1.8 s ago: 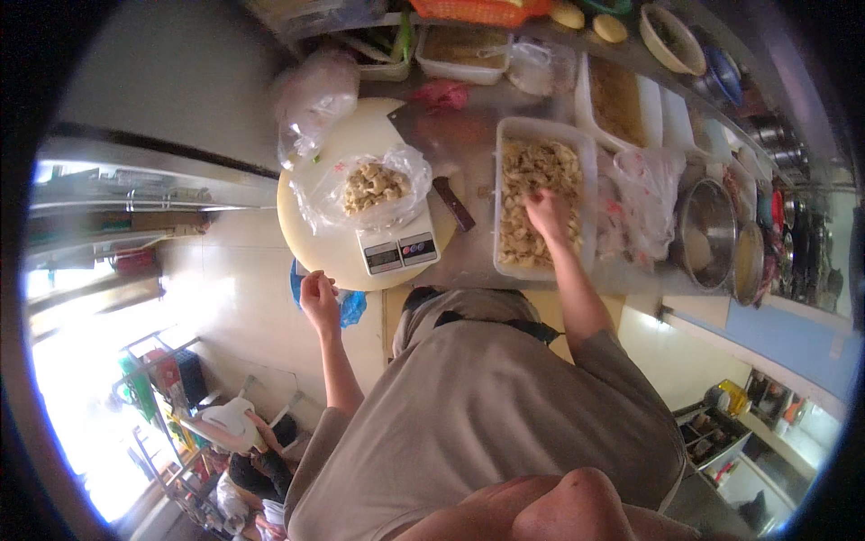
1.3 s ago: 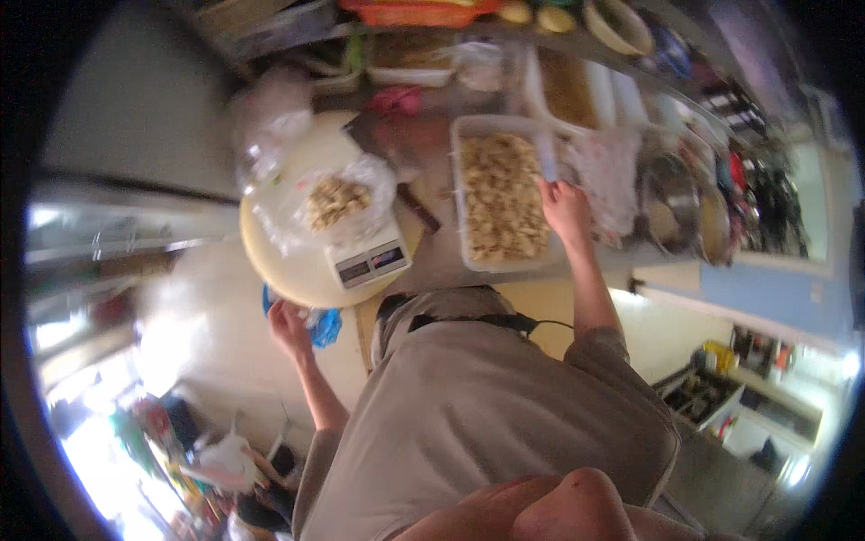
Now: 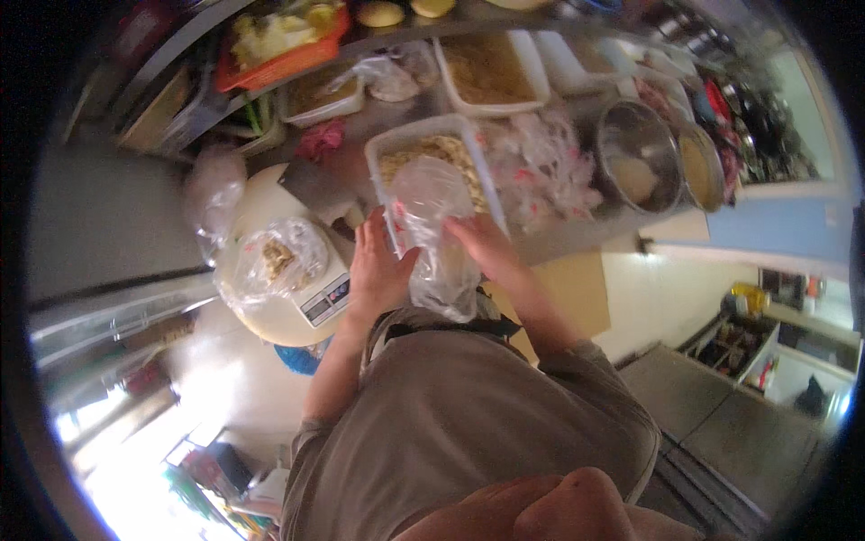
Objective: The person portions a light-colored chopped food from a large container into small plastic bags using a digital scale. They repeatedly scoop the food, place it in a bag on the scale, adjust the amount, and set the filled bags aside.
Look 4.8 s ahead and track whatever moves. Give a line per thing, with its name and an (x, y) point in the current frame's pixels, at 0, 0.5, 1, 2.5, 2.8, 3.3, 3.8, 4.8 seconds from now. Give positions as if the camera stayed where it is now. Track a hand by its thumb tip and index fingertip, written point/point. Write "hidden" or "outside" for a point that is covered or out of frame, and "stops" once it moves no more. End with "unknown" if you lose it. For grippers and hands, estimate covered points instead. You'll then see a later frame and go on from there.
clear plastic bag with red print: (435, 230) (409, 214) (441, 201) (471, 213) (474, 224) (483, 199) (507, 166) (292, 194)
left hand: (416, 248)/(386, 212) (409, 266)/(407, 251) (376, 251)/(397, 252) (441, 275)/(433, 271) (478, 305)/(470, 290) (374, 317)/(369, 315) (314, 349)/(315, 348) (295, 352)/(296, 351)
right hand: (442, 226)/(441, 233) (435, 221)/(431, 227) (459, 228)/(451, 227) (504, 201)/(498, 190) (457, 191)/(468, 178) (458, 209)/(451, 192) (480, 183)/(477, 163) (289, 209)/(270, 186)

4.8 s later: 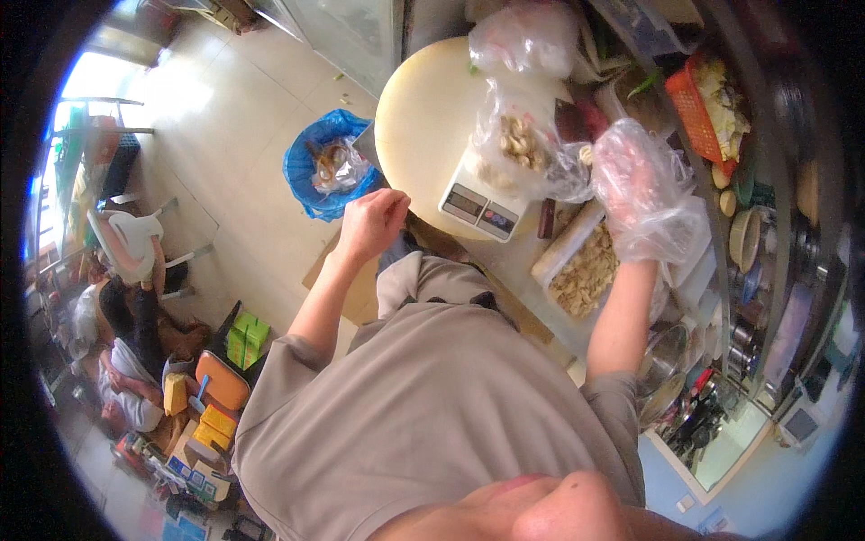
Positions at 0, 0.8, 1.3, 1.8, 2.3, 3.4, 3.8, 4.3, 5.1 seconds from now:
clear plastic bag of chopped food: (522, 145) (522, 145) (522, 145) (522, 145) (526, 143) (541, 185) (555, 201) (565, 216) (667, 174)
clear plastic bag with red print: (646, 192) (664, 291) (654, 267) (582, 285) stops
left hand: (405, 203)/(403, 203) (418, 198)/(415, 198) (416, 197)/(413, 197) (439, 134)/(431, 127) (517, 128)/(495, 107) (495, 93)/(504, 107) (599, 183)/(593, 188) (575, 140)/(568, 159) (560, 260)/(566, 250)
right hand: (610, 172)/(622, 144) (649, 271)/(653, 249) (639, 233)/(651, 213) (598, 296)/(607, 287) (569, 163)/(575, 162) (621, 188)/(616, 196) (595, 196)/(607, 185) (645, 252)/(638, 249) (682, 188)/(678, 195)

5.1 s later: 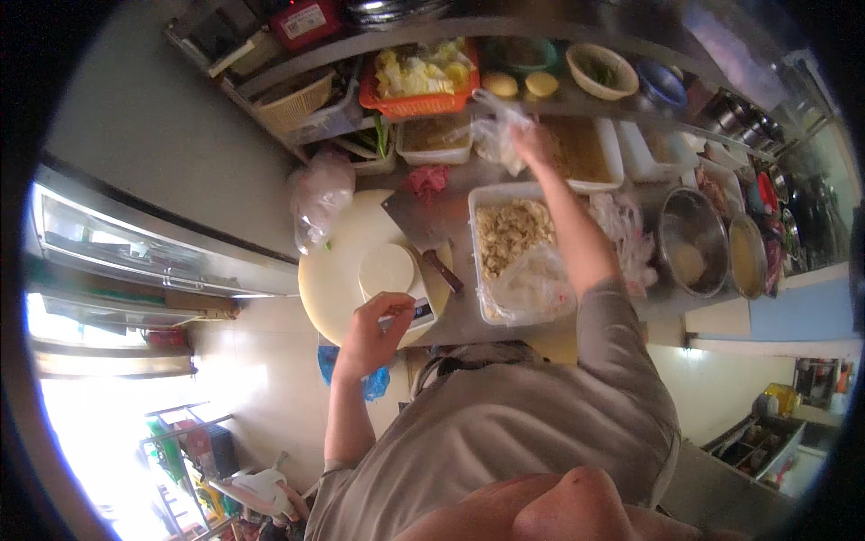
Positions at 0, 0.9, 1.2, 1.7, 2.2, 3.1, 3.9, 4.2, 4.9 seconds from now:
clear plastic bag with red print: (527, 285) (534, 279) (519, 255) (511, 235) (518, 230) (499, 224) (376, 266) stops
left hand: (406, 314)/(407, 303) (538, 295)/(532, 283) (520, 281)/(513, 243) (505, 257)/(504, 231) (517, 239)/(516, 229) (446, 207)/(441, 207) (335, 283)/(341, 284) (349, 291)/(342, 285) (347, 316)/(353, 314)
right hand: (511, 129)/(521, 135) (536, 291)/(533, 276) (530, 272)/(530, 245) (515, 255)/(518, 229) (521, 238)/(520, 235) (546, 224)/(549, 199) (415, 236)/(412, 227) (418, 244)/(421, 233) (503, 236)/(502, 237)

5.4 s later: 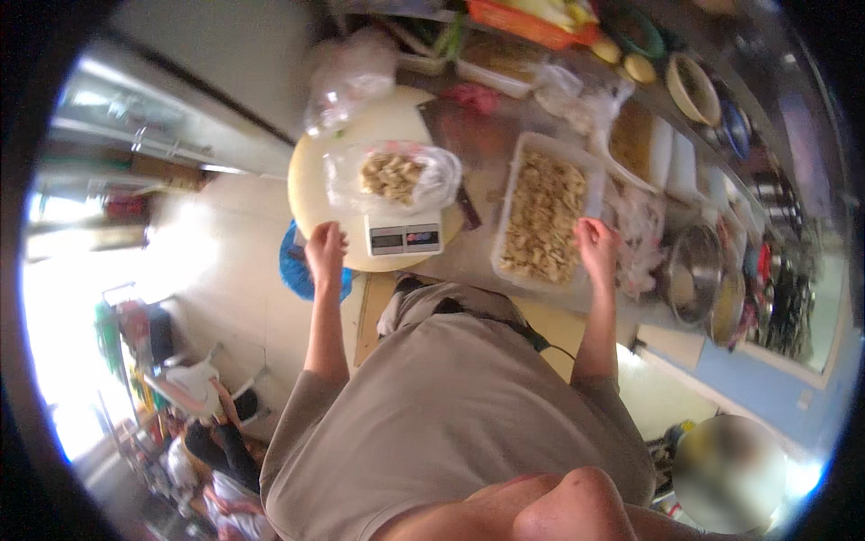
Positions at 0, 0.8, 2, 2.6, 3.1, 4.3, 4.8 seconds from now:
clear plastic bag with red print: hidden (632, 218) (539, 216) (505, 216) (505, 234) (563, 247) (573, 240)
left hand: (334, 224)/(340, 226) (392, 239)/(386, 247) (519, 228)/(519, 249) (481, 194)/(498, 194) (495, 213)/(488, 205) (471, 265)/(473, 267) (428, 261)/(429, 259)
right hand: (579, 223)/(578, 221) (636, 233)/(648, 226) (598, 222)/(591, 219) (573, 223)/(549, 211) (561, 228)/(547, 212) (538, 244)/(536, 234) (535, 231)/(535, 229)

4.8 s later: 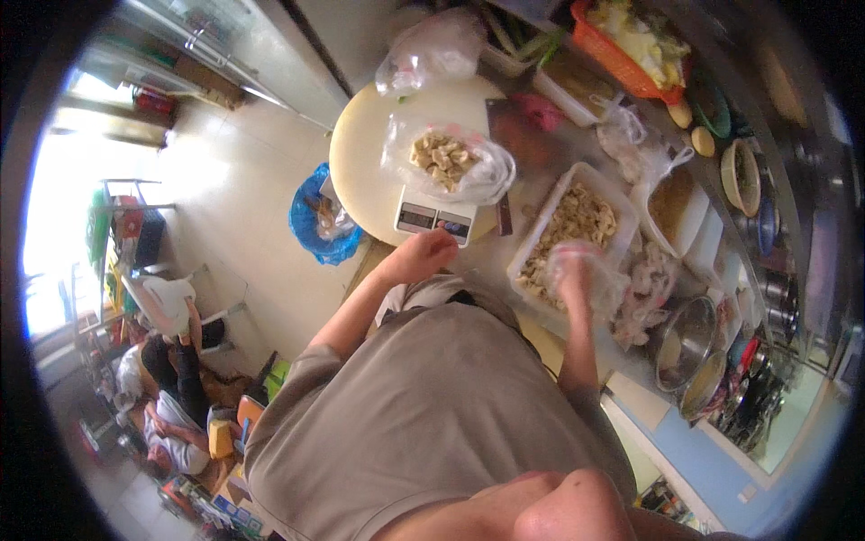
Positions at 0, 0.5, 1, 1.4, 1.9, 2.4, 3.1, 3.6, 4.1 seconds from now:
clear plastic bag with red print: (445, 160) (445, 160) (445, 160) (445, 160) (445, 160) (457, 158) (469, 171) (494, 189) (491, 187)
clear plastic bag with red print: (585, 276) (515, 148) (558, 137) (620, 253) (560, 269) stops
left hand: (452, 252)/(452, 250) (434, 246)/(432, 242) (410, 235)/(411, 231) (380, 219)/(382, 219) (398, 170)/(378, 150) (426, 125)/(449, 128) (397, 102)/(389, 115) (503, 159)/(505, 157) (498, 146)/(495, 164)
right hand: (556, 256)/(556, 254) (478, 162)/(475, 146) (516, 154)/(509, 123) (599, 238)/(601, 219) (544, 240)/(559, 223) (481, 150)/(477, 124) (553, 135)/(537, 138) (499, 153)/(494, 130) (519, 181)/(517, 164)

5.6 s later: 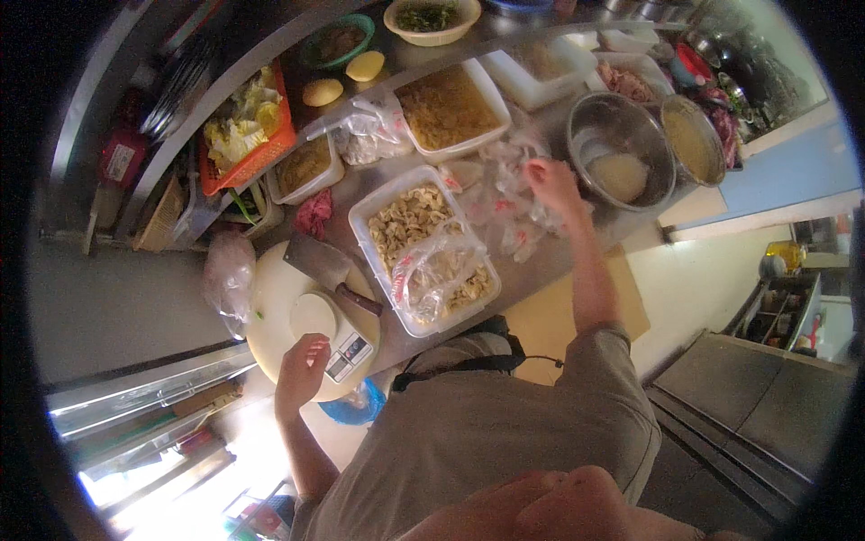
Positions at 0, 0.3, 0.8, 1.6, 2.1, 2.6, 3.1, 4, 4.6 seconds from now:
clear plastic bag with red print: (438, 275) (438, 275) (438, 275) (438, 275) (438, 275) (438, 275) (429, 268) (434, 253) (432, 240)
clear plastic bag with red print: hidden (530, 155) (470, 197) (308, 321) (333, 352) (265, 337) stops
left hand: (325, 350)/(325, 341) (340, 355)/(339, 344) (363, 329)/(362, 319) (278, 341)/(287, 330) (266, 371)/(274, 363) (292, 365)/(294, 360) (446, 289)/(443, 271) (432, 271)/(417, 250) (400, 236)/(405, 226)
right hand: (528, 169)/(531, 164) (532, 148)/(537, 146) (459, 175)/(420, 173) (326, 320)/(330, 300) (355, 299)/(352, 315) (408, 294)/(408, 296) (454, 250)/(444, 244) (439, 256)/(435, 245) (443, 217)/(444, 225)

